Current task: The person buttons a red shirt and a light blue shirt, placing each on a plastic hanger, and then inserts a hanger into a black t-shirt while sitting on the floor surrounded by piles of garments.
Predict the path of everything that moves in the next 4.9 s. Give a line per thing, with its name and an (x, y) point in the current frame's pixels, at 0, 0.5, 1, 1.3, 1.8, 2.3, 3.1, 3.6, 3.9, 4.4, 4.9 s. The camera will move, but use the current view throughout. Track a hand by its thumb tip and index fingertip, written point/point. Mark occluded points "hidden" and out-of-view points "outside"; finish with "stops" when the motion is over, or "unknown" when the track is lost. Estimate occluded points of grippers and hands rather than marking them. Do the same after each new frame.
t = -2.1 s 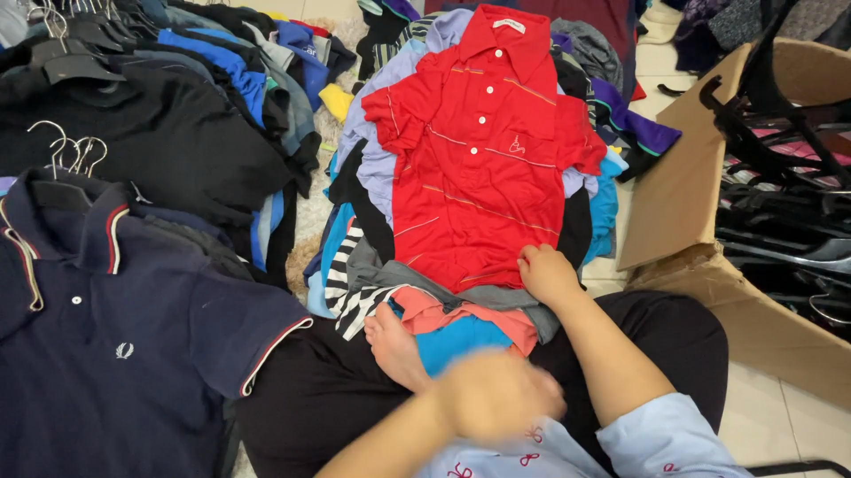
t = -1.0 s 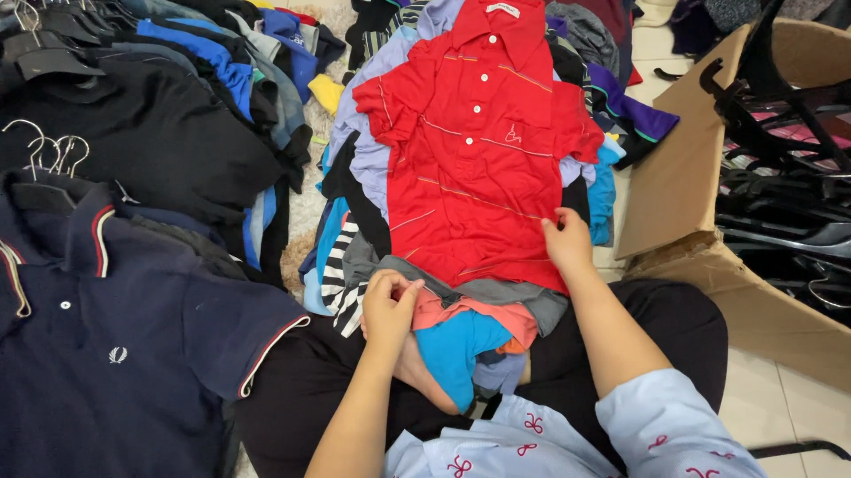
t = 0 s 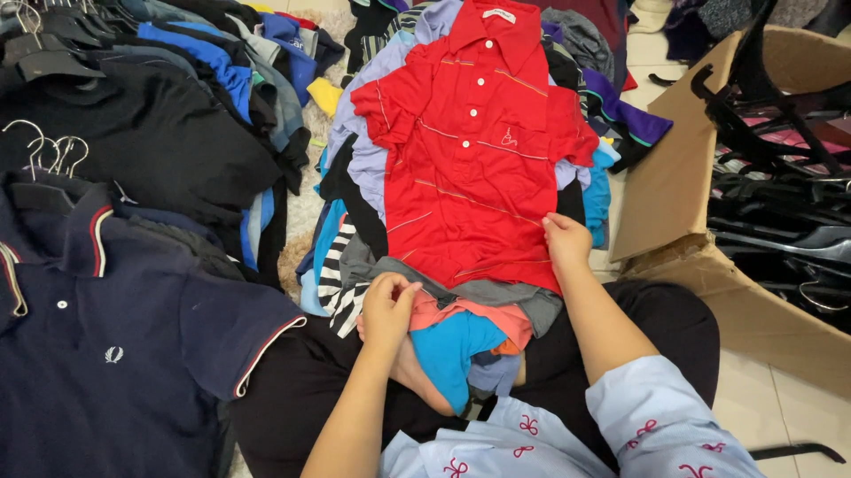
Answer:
red striped polo shirt: (471, 154) (467, 155) (503, 371) (490, 347) (501, 385) (486, 373) (478, 368) (482, 362) (482, 366) (478, 362) (479, 355)
left hand: (419, 284)/(410, 287) (423, 287)/(420, 288) (413, 283)/(395, 254) (394, 280)/(401, 270) (248, 443)/(274, 409) (386, 409)/(372, 350) (374, 348)/(368, 326) (422, 371)/(411, 348) (432, 408)/(418, 404) (437, 345)/(428, 334) (431, 345)/(433, 344)
right hand: (543, 219)/(547, 214) (522, 222)/(524, 223) outside (609, 318)/(588, 300) outside (505, 387)/(463, 336) (550, 312)/(557, 299) (463, 402)/(475, 380) (470, 427)/(482, 406) (447, 360)/(448, 362) (446, 348)/(446, 346)

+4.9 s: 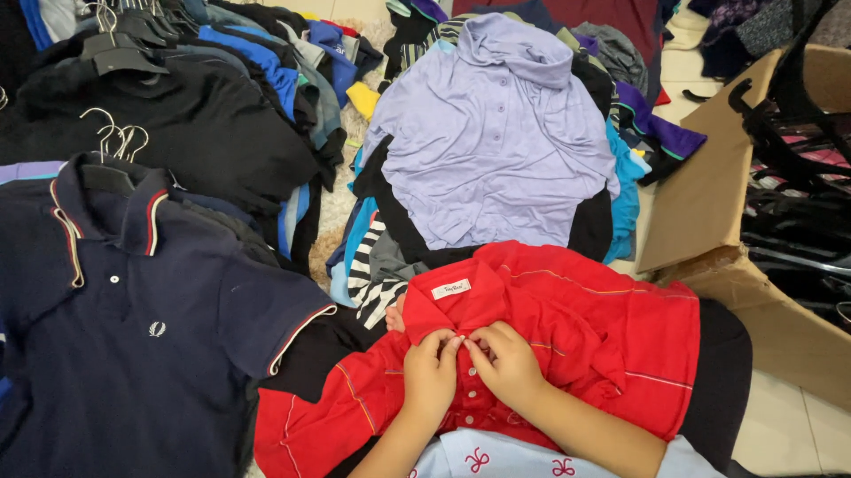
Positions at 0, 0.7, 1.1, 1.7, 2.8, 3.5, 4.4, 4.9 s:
left hand: (455, 339)/(456, 339) (459, 356)/(460, 363) (458, 351)/(455, 357) (457, 347)/(458, 349) (451, 331)/(450, 331) (457, 337)/(456, 336) (472, 377)/(465, 373) (470, 376)/(466, 376)
right hand: (469, 343)/(470, 340) (467, 355)/(467, 353) (468, 350)/(470, 351) (467, 347)/(468, 348) (471, 345)/(464, 337) (477, 335)/(474, 331) (483, 377)/(479, 371) (480, 375)/(478, 368)

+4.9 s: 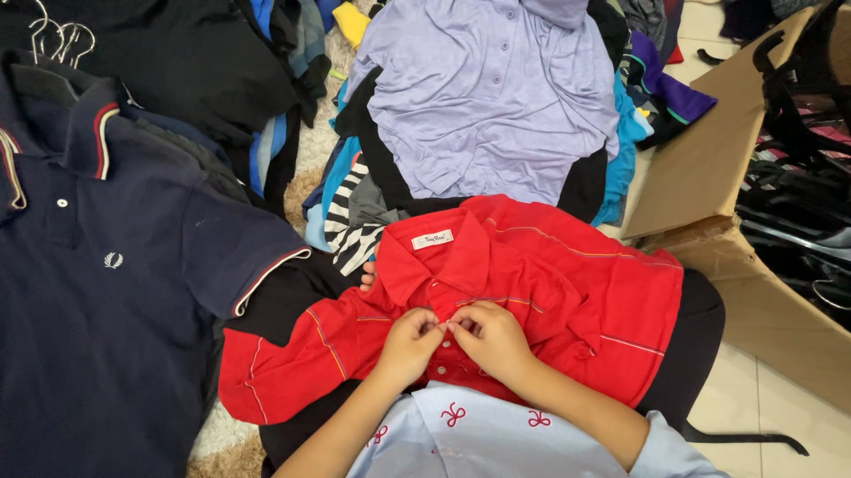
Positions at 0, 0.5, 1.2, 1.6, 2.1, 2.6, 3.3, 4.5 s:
left hand: (444, 327)/(440, 327) (440, 320)/(434, 322) (450, 320)/(440, 324) (440, 300)/(433, 288) (438, 335)/(425, 339) (440, 340)/(432, 340) (438, 342)/(427, 352) (428, 272)/(423, 250)
right hand: (455, 326)/(453, 320) (457, 324)/(452, 320) (468, 315)/(461, 312) (457, 313)/(452, 287) (449, 333)/(449, 334) (450, 344)/(450, 342) (445, 345)/(450, 346) (533, 263)/(542, 249)

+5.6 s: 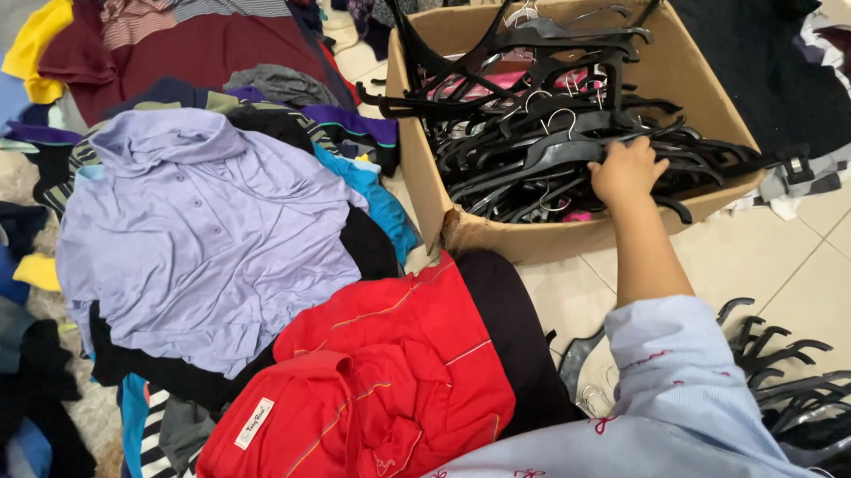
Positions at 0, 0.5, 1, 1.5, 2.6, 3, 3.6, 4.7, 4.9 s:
red striped polo shirt: (372, 385) (366, 403) (362, 413) (367, 411) (381, 406) (373, 422) (356, 400) stops
black plastic hanger: (569, 154) (587, 128) (402, 338) (347, 430) (310, 461) outside (247, 397) stops
right hand: (593, 166)/(609, 152) (633, 144)/(648, 127) (446, 334)/(460, 311) (347, 451)/(352, 435) (393, 335)/(386, 330) (439, 418)/(430, 395) (355, 454)/(344, 439) (345, 433)/(338, 425) (346, 438)/(338, 430)

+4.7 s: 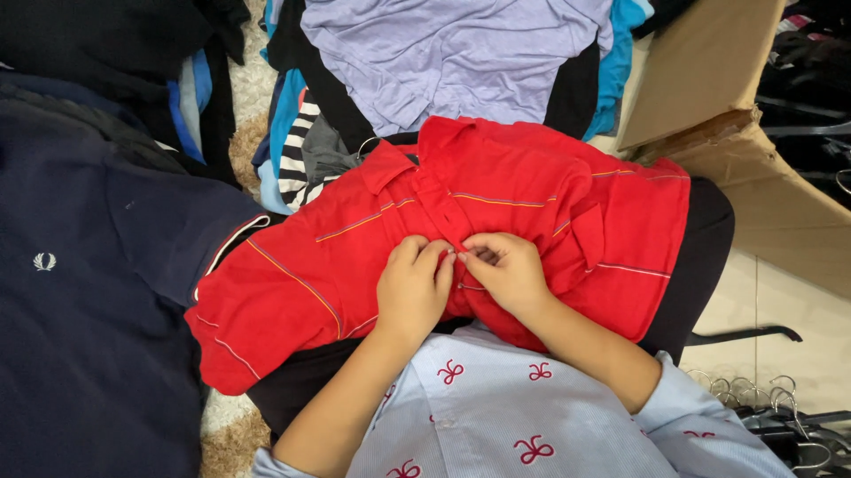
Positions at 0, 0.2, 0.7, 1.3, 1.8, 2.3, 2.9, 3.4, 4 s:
black plastic hanger: (412, 161) (412, 160) (414, 160) (413, 158) (412, 158) (411, 159) (428, 178) stops
right hand: (467, 256)/(465, 245) (466, 260)/(463, 249) (466, 257)/(462, 250) (453, 260)/(454, 252) (458, 247)/(456, 242) (456, 286)/(469, 279) (450, 292)/(462, 274) (461, 269)/(463, 261) (459, 268)/(456, 261)

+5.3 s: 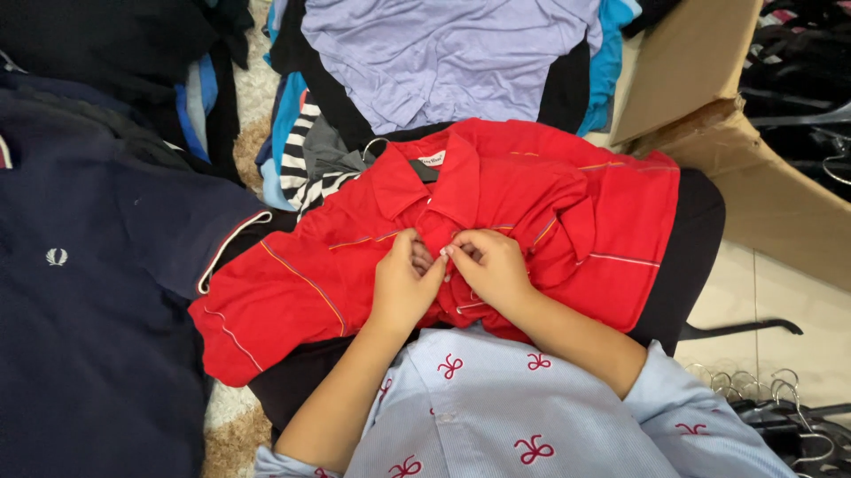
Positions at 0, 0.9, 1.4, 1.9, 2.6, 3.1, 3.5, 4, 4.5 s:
left hand: (440, 259)/(420, 240) (418, 211)/(421, 197) (429, 216)/(431, 208) (427, 224)/(431, 208) (427, 222)/(430, 214) (428, 225)/(429, 212) (434, 227)/(424, 206) (429, 228)/(417, 212) (434, 232)/(431, 219)
right hand: (453, 248)/(452, 244) (443, 217)/(440, 206) (442, 216)/(440, 208) (440, 213)/(438, 210) (438, 214)/(436, 212) (439, 213)/(437, 213) (439, 207)/(439, 210) (438, 222)/(440, 218) (442, 224)/(444, 220)

